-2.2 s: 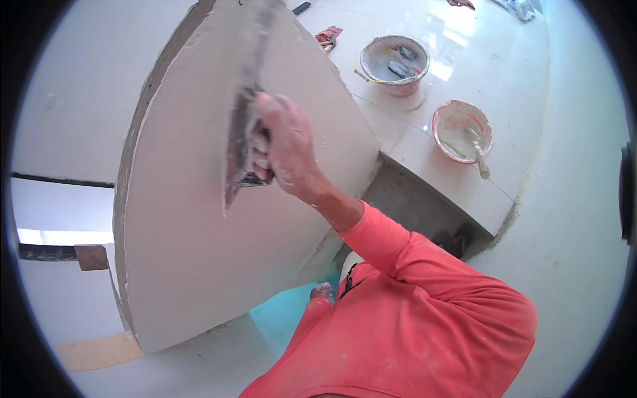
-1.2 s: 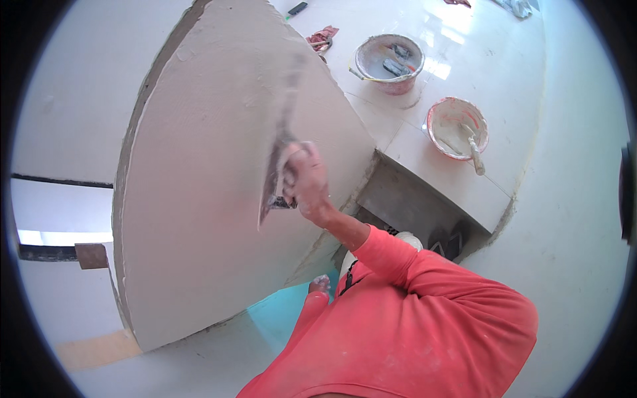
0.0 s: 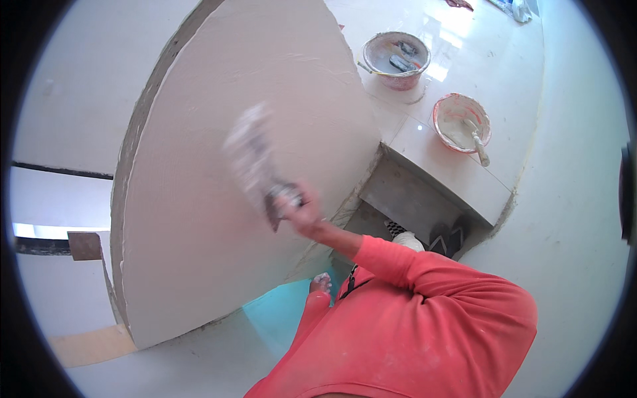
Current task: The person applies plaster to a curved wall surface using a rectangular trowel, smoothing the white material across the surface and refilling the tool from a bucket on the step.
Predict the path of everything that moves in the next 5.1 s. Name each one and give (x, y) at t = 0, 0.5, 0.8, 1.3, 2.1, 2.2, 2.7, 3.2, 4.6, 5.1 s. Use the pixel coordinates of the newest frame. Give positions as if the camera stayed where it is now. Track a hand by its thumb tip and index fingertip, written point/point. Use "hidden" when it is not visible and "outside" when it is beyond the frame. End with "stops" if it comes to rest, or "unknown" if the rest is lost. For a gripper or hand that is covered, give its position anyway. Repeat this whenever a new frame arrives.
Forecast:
rectangular metal plastering trowel: (259, 167) (243, 107) (245, 149) (289, 110) (270, 104) (211, 155) (290, 171) (241, 169) (240, 231) (258, 253)
left hand: (327, 276)/(328, 276) (328, 292)/(329, 291) (319, 274)/(319, 274) (323, 291)/(322, 289) (327, 301)/(324, 298) (326, 299)/(323, 296) (326, 298)/(323, 298) (327, 295)/(326, 294) (340, 282)/(340, 281) (346, 291)/(348, 290)
right hand: (284, 191)/(286, 192) (258, 135)/(265, 141) (260, 182)/(268, 175) (289, 135)/(306, 139) (285, 135)/(292, 136) (251, 175)/(264, 163) (290, 184)/(294, 192) (251, 202)/(258, 200) (267, 235)/(274, 228) (273, 260)/(268, 249)

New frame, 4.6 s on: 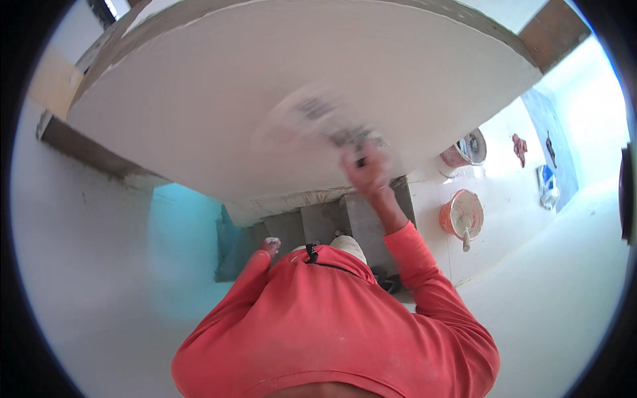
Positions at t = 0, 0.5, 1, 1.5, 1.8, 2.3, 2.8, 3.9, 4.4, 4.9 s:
rectangular metal plastering trowel: (326, 123) (287, 156) (336, 169) (376, 43) (364, 174) (453, 66) (488, 120) (482, 103) (425, 97) (442, 95)
left hand: (279, 244)/(280, 243) (274, 257)/(276, 256) (279, 266)/(280, 267) (277, 261)/(277, 260) (284, 276)/(286, 276) (290, 261)/(289, 260) (285, 284)/(284, 283) (279, 250)/(279, 251) (286, 256)/(286, 259) (288, 253)/(287, 255)
right hand: (351, 150)/(360, 151) (294, 173)/(299, 161) (339, 183)/(345, 181) (362, 103)/(370, 113) (369, 181)/(378, 179) (443, 99)/(448, 108) (488, 129)/(479, 138) (478, 120)/(474, 119) (441, 117)/(443, 117) (446, 118)/(454, 126)

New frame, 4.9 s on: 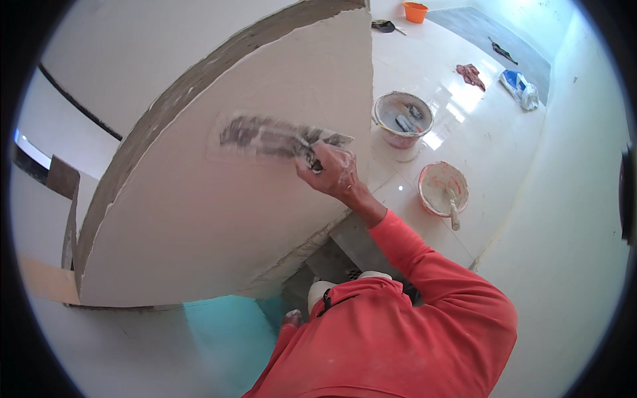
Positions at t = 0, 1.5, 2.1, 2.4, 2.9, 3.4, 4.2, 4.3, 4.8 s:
rectangular metal plastering trowel: (282, 139) (179, 220) (332, 169) (355, 155) (319, 157) (315, 198) (229, 235) (223, 226) (324, 135)
left hand: (300, 312)/(300, 314) (306, 315)/(307, 315) (320, 336)/(319, 335) (304, 330)/(306, 330) (294, 317)/(294, 319) (282, 314)/(281, 315) (284, 294)/(284, 294) (285, 296)/(284, 296) (292, 330)/(293, 332)
right hand: (302, 156)/(318, 154) (208, 233)/(213, 220) (337, 192)/(336, 194) (363, 166)/(360, 177) (322, 171)/(323, 171) (323, 201)/(320, 207) (241, 244)/(248, 241) (240, 236)/(249, 233) (334, 134)/(330, 138)

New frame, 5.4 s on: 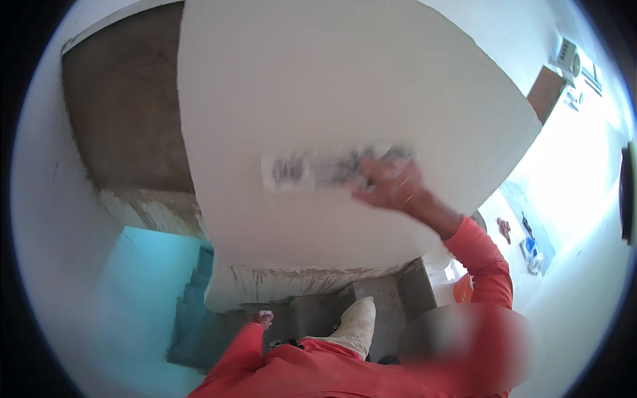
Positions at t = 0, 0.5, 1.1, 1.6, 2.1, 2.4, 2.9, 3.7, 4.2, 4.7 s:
rectangular metal plastering trowel: (336, 168) (327, 153) (497, 143) (472, 143) (460, 128) (382, 102) (405, 119) (383, 88) (456, 110) (222, 112)
left hand: (268, 314)/(270, 317) (254, 351)/(257, 355) (260, 293)/(263, 288) (215, 394)/outside (186, 392)/outside (203, 378)/outside (169, 307)/(180, 280) (172, 294)/(174, 274) (179, 338)/(164, 307) (227, 293)/(217, 286)
right hand: (356, 180)/(363, 160) (335, 167)/(336, 144) (502, 142)/(495, 150) (483, 147)/(476, 158) (465, 135)/(457, 142) (400, 121)/(398, 131) (414, 142)/(409, 152) (388, 116)/(389, 126) (461, 122)/(451, 129) (267, 129)/(291, 117)

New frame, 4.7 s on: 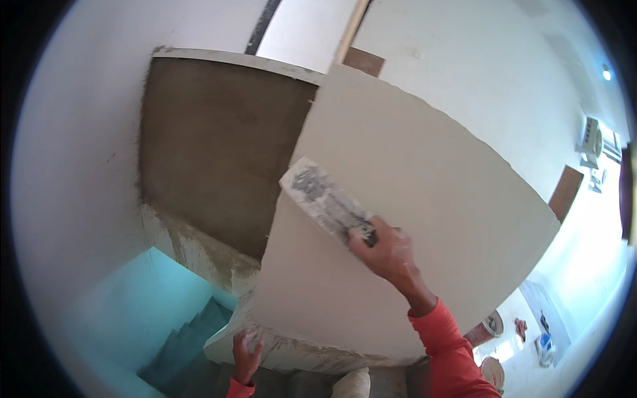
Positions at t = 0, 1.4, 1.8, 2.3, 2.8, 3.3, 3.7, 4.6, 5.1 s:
rectangular metal plastering trowel: (330, 205) (421, 160) (338, 187) (349, 337) (313, 352) (306, 322) (326, 234) (314, 268) (298, 265)
left hand: (262, 347)/(254, 338) outside outside outside outside outside outside outside outside
right hand: (365, 229)/(380, 224) (443, 186)/(453, 187) (369, 211)/(387, 202) (347, 349)/(356, 343) (320, 368)/(322, 358) (305, 338)/(312, 330) (327, 270)/(337, 268) (298, 292)/(307, 298) (284, 281)/(283, 290)

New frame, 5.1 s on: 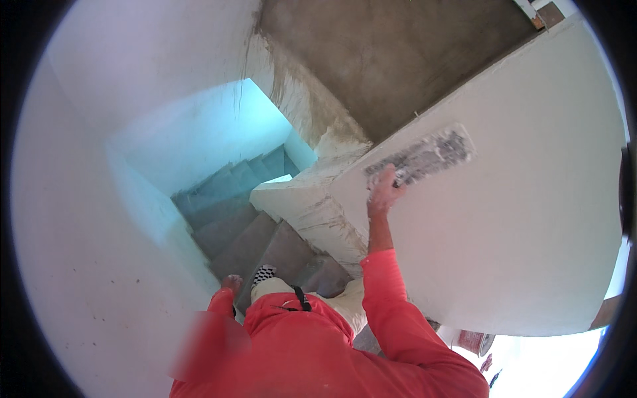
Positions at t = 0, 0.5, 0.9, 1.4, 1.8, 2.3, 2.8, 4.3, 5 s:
rectangular metal plastering trowel: (418, 159) (388, 231) (500, 161) (407, 144) (397, 207) (417, 163) (532, 112) (384, 240) (353, 222)
left hand: (239, 278)/(238, 278) (241, 277)/(240, 277) (243, 269)/(243, 268) (247, 277)/(245, 275) (242, 283)/(240, 281) (242, 266)/(244, 267) (245, 284)/(245, 285) (230, 287)/(229, 284) (229, 284)/(226, 280)
right hand: (393, 167)/(387, 176) (380, 248)/(392, 246) (467, 189)/(472, 193) (384, 162)/(376, 171) (384, 231)/(391, 231) (409, 196)/(422, 199) (532, 156)/(537, 160) (373, 250)/(382, 250) (343, 236)/(351, 235)

